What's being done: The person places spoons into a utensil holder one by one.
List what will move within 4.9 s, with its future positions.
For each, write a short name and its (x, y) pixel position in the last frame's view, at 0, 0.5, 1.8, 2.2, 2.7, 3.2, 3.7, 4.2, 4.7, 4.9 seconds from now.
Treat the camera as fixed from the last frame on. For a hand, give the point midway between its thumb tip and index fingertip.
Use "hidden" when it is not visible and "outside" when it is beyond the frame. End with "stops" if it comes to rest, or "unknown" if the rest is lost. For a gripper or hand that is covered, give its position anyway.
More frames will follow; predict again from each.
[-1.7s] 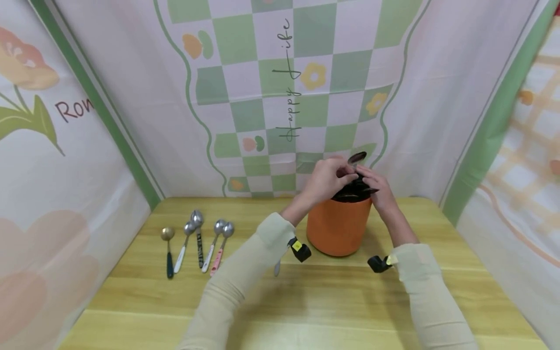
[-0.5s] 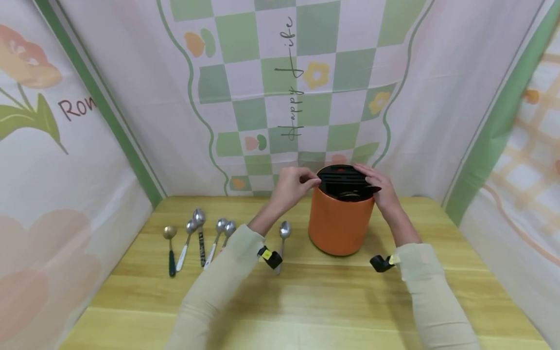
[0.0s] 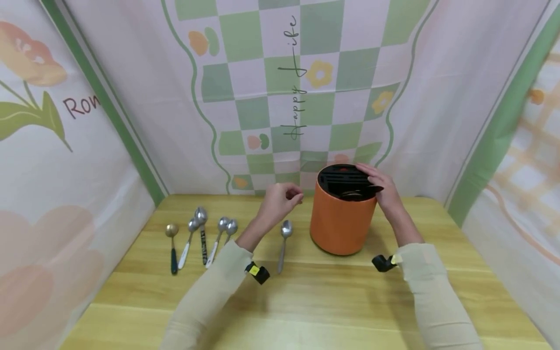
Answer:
all-steel spoon: (284, 244) (284, 244) (285, 244) (287, 244) (287, 245) (285, 237) (285, 229) (290, 219) (298, 209) (302, 205)
left hand: (315, 196) (304, 216) (292, 249) (294, 249) (296, 248) (297, 238) (299, 230) (303, 221) (308, 213) (311, 209)

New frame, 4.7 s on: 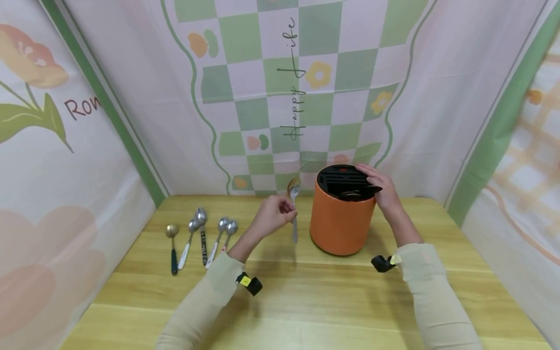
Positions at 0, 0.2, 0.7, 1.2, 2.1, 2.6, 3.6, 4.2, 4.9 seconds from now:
all-steel spoon: (294, 208) (297, 204) (309, 188) (321, 164) (346, 165) (351, 172) hidden hidden hidden
left hand: (307, 213) (311, 209) (322, 194) (335, 171) (361, 171) (365, 183) (354, 182) (321, 193) (267, 213)

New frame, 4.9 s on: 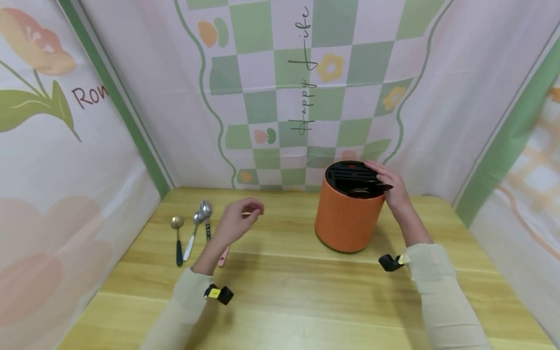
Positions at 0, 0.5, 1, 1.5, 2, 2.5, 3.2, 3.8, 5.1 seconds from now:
large spoon with black patterned handle: (207, 227) (207, 227) (207, 227) (208, 227) (209, 226) (209, 220) (222, 209) (242, 201) (288, 193)
left hand: (275, 209) (240, 219) (221, 229) (221, 236) (222, 235) (222, 229) (237, 220) (255, 214) (304, 209)

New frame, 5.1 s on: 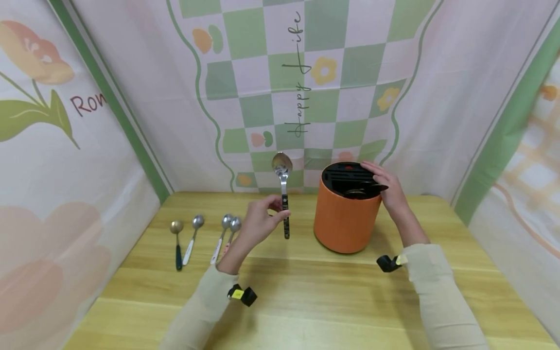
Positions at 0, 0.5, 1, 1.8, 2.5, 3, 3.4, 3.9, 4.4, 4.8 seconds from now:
large spoon with black patterned handle: (284, 195) (302, 176) (325, 149) (344, 154) (341, 165) (354, 178) (358, 181) stops
left hand: (300, 210) (318, 190) (340, 165) (357, 169) (359, 176) (357, 177) (342, 179) (314, 194) (285, 208) (265, 220)

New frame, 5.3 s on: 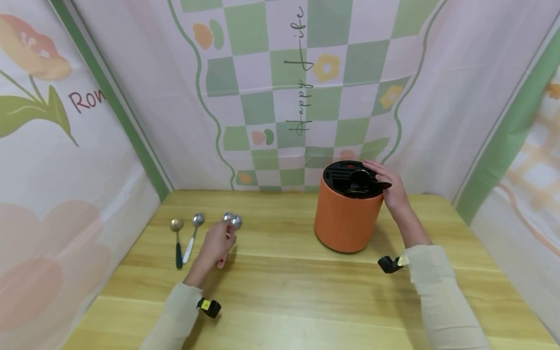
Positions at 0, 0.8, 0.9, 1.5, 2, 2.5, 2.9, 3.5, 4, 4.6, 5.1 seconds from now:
spoon with pink handle: (228, 243) (230, 242) (232, 242) (247, 234) (255, 231) (265, 227) (275, 225) (293, 213) (307, 199) (325, 178) (336, 157)
left hand: (246, 234) (242, 246) (242, 246) (259, 238) (267, 234) (278, 230) (287, 228) (306, 218) (320, 203) (335, 184) (348, 162)

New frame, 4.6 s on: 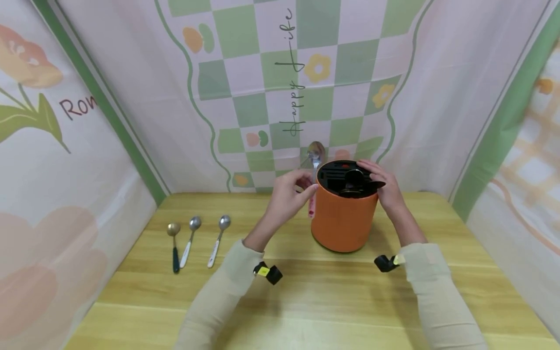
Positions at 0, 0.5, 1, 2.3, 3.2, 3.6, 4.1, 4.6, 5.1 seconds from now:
spoon with pink handle: (314, 180) (325, 158) (336, 160) hidden hidden hidden hidden hidden hidden
left hand: (328, 185) (341, 162) (351, 165) (314, 184) (268, 225) (251, 233) (233, 241) (227, 249) (227, 253)

